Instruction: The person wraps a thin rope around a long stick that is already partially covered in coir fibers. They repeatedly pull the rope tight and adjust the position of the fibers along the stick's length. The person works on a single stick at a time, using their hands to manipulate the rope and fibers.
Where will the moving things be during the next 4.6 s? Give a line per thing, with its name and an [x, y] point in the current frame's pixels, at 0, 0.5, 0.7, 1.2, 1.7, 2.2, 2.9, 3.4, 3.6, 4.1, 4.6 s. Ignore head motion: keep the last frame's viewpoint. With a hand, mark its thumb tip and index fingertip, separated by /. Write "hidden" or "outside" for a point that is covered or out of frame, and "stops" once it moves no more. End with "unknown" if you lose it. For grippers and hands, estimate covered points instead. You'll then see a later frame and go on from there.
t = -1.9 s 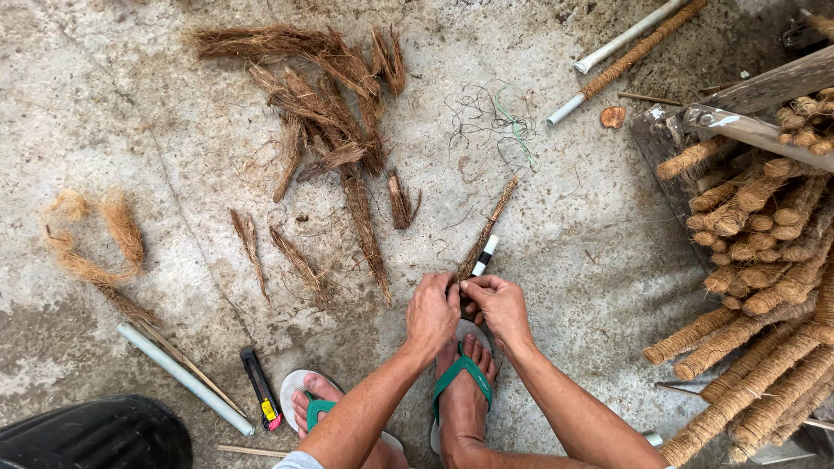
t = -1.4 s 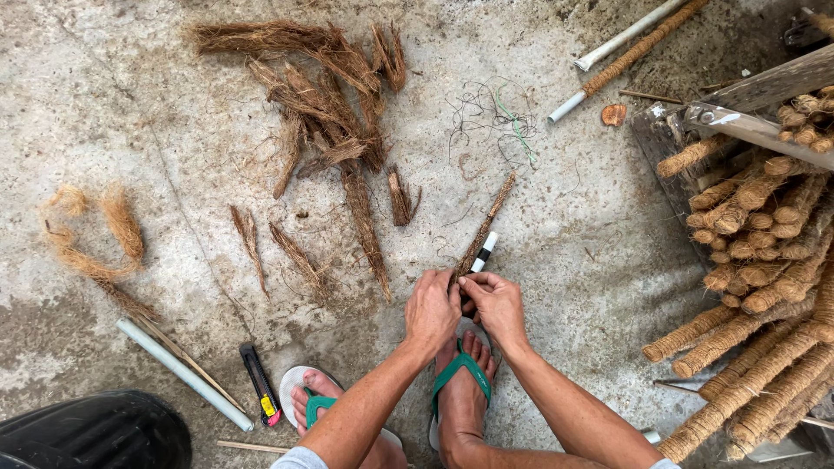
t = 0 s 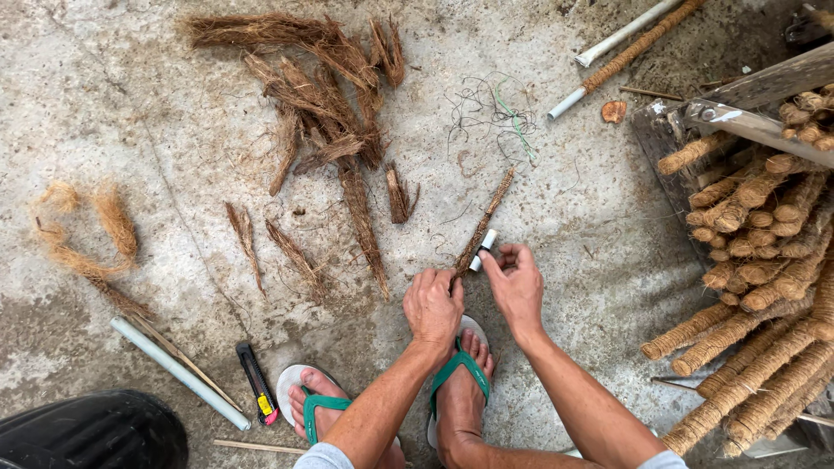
coir-wrapped wooden stick: [468, 254] [466, 256] [463, 252] [471, 214] [495, 213] [525, 227] [524, 229] [524, 227] [525, 224] [528, 222] [505, 211]
short white pipe spool with black thread: [482, 251] [496, 252] [521, 259] [584, 270] [548, 266] [536, 273] [531, 270] [530, 267] [527, 261] [528, 253] [535, 252]
left hand: [458, 282]/[452, 274] [456, 281]/[447, 270] [454, 277]/[446, 265] [454, 252]/[450, 234] [464, 267]/[462, 249] [479, 280]/[474, 258] [486, 286]/[477, 265] [480, 280]/[479, 267] [477, 279]/[468, 262] [477, 270]/[470, 254] [462, 264]/[457, 260]
right hand: [484, 255]/[502, 251] [492, 250]/[500, 237] [527, 254]/[516, 240] [575, 245]/[568, 259] [503, 260]/[518, 267] [487, 276]/[489, 248] [490, 264]/[479, 254] [492, 260]/[478, 256] [491, 256]/[481, 261] [494, 245]/[486, 251] [505, 242]/[511, 269]

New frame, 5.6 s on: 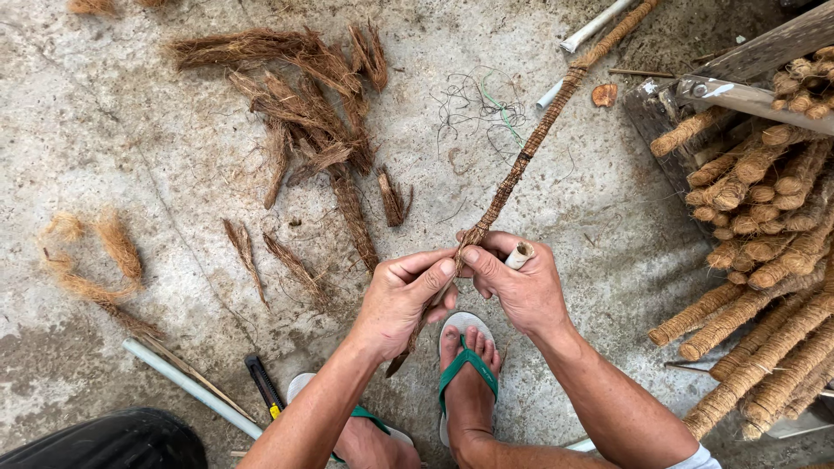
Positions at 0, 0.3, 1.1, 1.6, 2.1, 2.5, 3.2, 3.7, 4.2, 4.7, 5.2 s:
coir-wrapped wooden stick: [493, 212] [484, 212] [497, 217] [498, 215] [496, 214] [489, 210] [505, 219] stops
left hand: [448, 266]/[463, 256] [445, 260]/[458, 253] [441, 259]/[456, 256] [437, 260]/[436, 244] [458, 270]/[452, 249] [457, 272]/[452, 243] [464, 272]/[466, 250] [460, 276]/[456, 261] [461, 279]/[461, 256] [463, 278]/[465, 248] [466, 278]/[464, 245]
right hand: [470, 252]/[472, 270] [471, 252]/[467, 255] [489, 243]/[479, 252] [490, 233]/[486, 248] [484, 238]/[477, 252] [479, 248]/[469, 246] [479, 262]/[465, 237] [476, 267]/[478, 264] [477, 269]/[485, 274] stops

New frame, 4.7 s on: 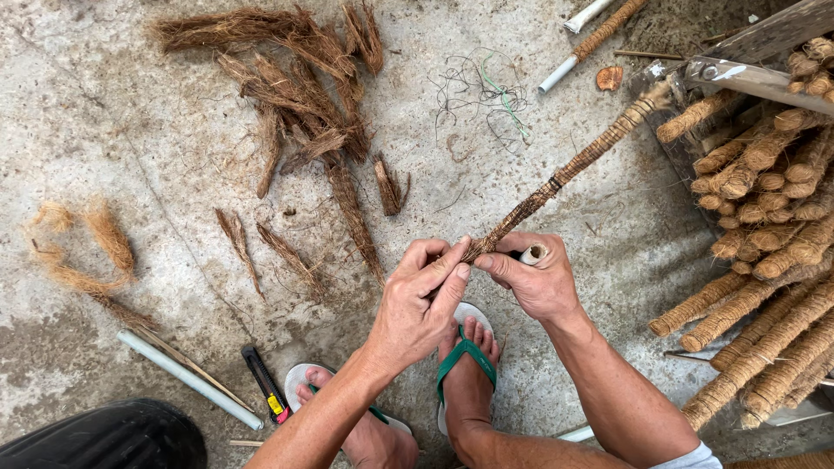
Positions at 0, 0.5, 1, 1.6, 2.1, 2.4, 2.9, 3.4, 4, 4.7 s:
short white pipe spool with black thread: [533, 255] [530, 255] [528, 255] [517, 268] [532, 254] [532, 253] [526, 254] stops
left hand: [465, 274]/[466, 242] [467, 274]/[466, 239] [465, 270]/[467, 235] [461, 272]/[461, 234] [452, 269]/[464, 254] [461, 276]/[459, 270] [461, 270]/[454, 278] [460, 271]/[450, 267] [451, 276]/[461, 244] [464, 272]/[465, 236]
right hand: [480, 261]/[494, 271] [479, 262]/[492, 270] [478, 262]/[489, 268] [468, 264]/[497, 284] [490, 240]/[476, 244] [489, 239]/[476, 242] [482, 241]/[473, 245] [485, 239]/[472, 242] [483, 239]/[476, 252] [481, 236]/[481, 260]

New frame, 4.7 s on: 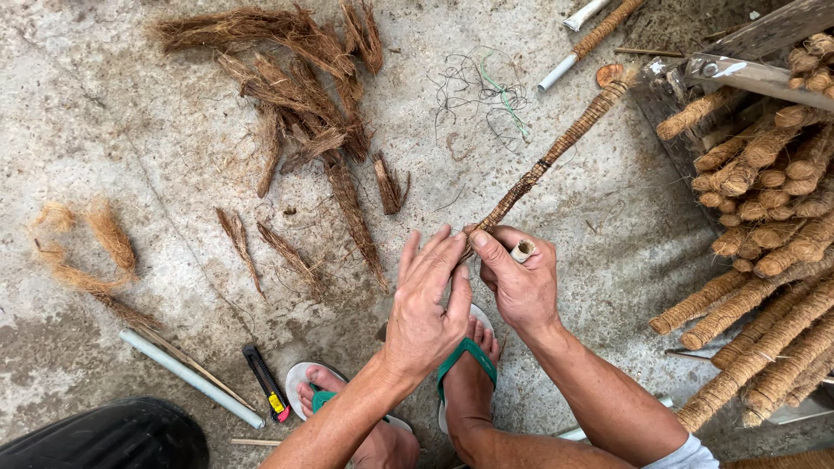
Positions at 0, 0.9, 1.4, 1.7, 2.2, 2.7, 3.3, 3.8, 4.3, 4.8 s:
coir-wrapped wooden stick: [502, 208] [454, 212] [491, 219] [495, 220] [504, 224] [492, 218] [440, 212] [447, 212] [446, 218] [449, 249]
short white pipe spool with black thread: [521, 251] [523, 252] [512, 264] [515, 263] [517, 263] [506, 261] [478, 266] [487, 265] [482, 276] [474, 292]
left hand: [463, 271]/[464, 235] [427, 252]/[437, 247] [447, 264]/[453, 255] [453, 266]/[457, 259] [462, 270]/[461, 257] [456, 261]/[455, 236] [412, 246]/[423, 249] [416, 248]/[427, 252] [426, 248]/[434, 238] [425, 272]/[429, 256]
right hand: [480, 235]/[480, 259] [480, 246]/[466, 232] [463, 262]/[473, 274] [467, 259]/[481, 284] [475, 245]/[476, 276] [466, 246]/[468, 272] [439, 261]/[440, 244] [446, 262]/[446, 258] [447, 263]/[471, 275] [456, 281]/[476, 277]

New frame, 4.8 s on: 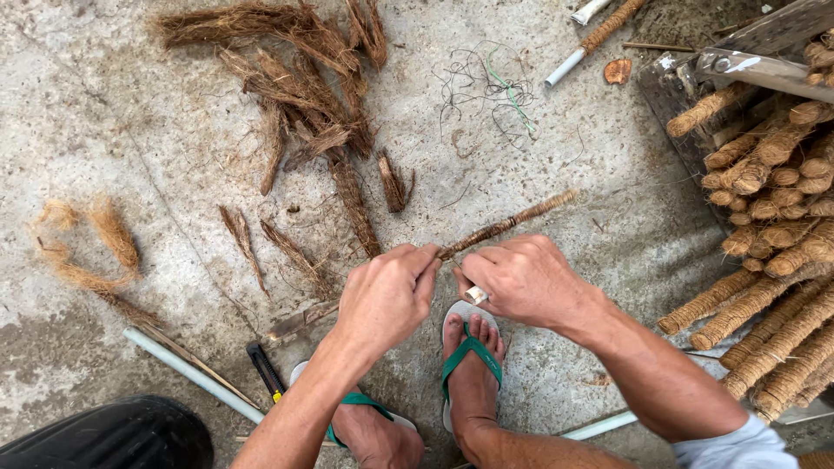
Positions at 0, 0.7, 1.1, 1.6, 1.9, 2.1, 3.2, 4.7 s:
coir-wrapped wooden stick: [456, 248] [463, 304] [484, 311] [447, 240] [429, 224] [414, 219] [452, 298] [452, 278]
short white pipe spool with black thread: [481, 290] [491, 281] [497, 278] [548, 318] [531, 321] [514, 282] [540, 210] [512, 298]
left hand: [432, 270]/[436, 254] [452, 325]/[439, 315] [456, 324]/[468, 315] [429, 258]/[433, 244] [410, 250]/[414, 235] [398, 240]/[402, 224] [443, 317]/[452, 301] [435, 290]/[445, 276]
right hand: [463, 279]/[483, 276] [484, 300]/[501, 290] [481, 301]/[486, 311] [525, 291]/[510, 327] [498, 289]/[499, 302] [481, 267]/[490, 294] [493, 228]/[533, 226] [470, 277]/[510, 282]

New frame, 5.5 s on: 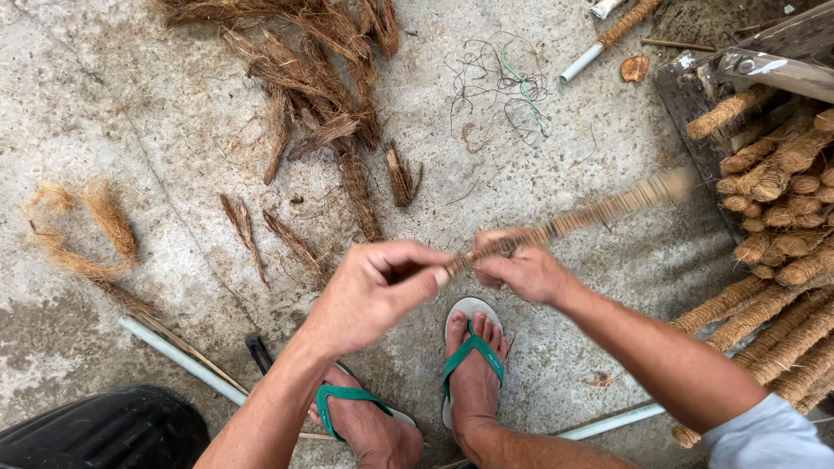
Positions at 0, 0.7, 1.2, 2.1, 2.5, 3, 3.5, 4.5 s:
coir-wrapped wooden stick: [469, 261] [436, 234] [453, 275] [448, 224] [446, 222] [453, 253] [484, 304] [448, 230]
short white pipe spool with black thread: [500, 253] [478, 355] [507, 303] [508, 258] [513, 305] [499, 335] [522, 230] [492, 330]
left hand: [439, 283]/[451, 272] [427, 247]/[422, 230] [444, 290]/[443, 280] [413, 245]/[429, 234] [433, 255]/[433, 244] [439, 271]/[437, 255] [461, 321]/[466, 294] [443, 251]/[439, 240]
right hand: [467, 260]/[493, 273] [461, 352]/[469, 342] [467, 278]/[497, 284] [476, 262]/[494, 281] [473, 296]/[500, 309] [481, 320]/[501, 318] [489, 266]/[529, 246] [465, 319]/[492, 319]

